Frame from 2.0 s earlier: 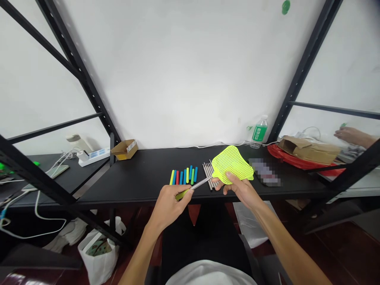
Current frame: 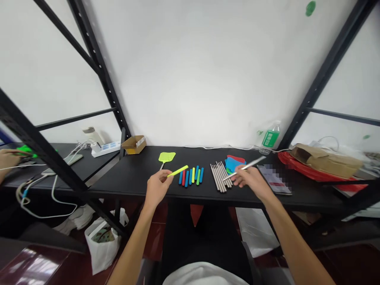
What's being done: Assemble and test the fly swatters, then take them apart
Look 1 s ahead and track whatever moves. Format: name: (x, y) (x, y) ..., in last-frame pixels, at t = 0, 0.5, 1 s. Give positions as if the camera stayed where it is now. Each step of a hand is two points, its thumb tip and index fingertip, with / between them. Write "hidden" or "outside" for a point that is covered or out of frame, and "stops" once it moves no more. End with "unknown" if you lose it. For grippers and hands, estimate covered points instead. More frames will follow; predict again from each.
yellow-green plastic handle: (178, 171) (208, 181) (208, 180)
left hand: (173, 176)/(172, 175) (199, 183)/(199, 181) (200, 183)/(201, 181)
right hand: (234, 168)/(235, 173) (243, 165)/(241, 169) (238, 169)/(235, 172)

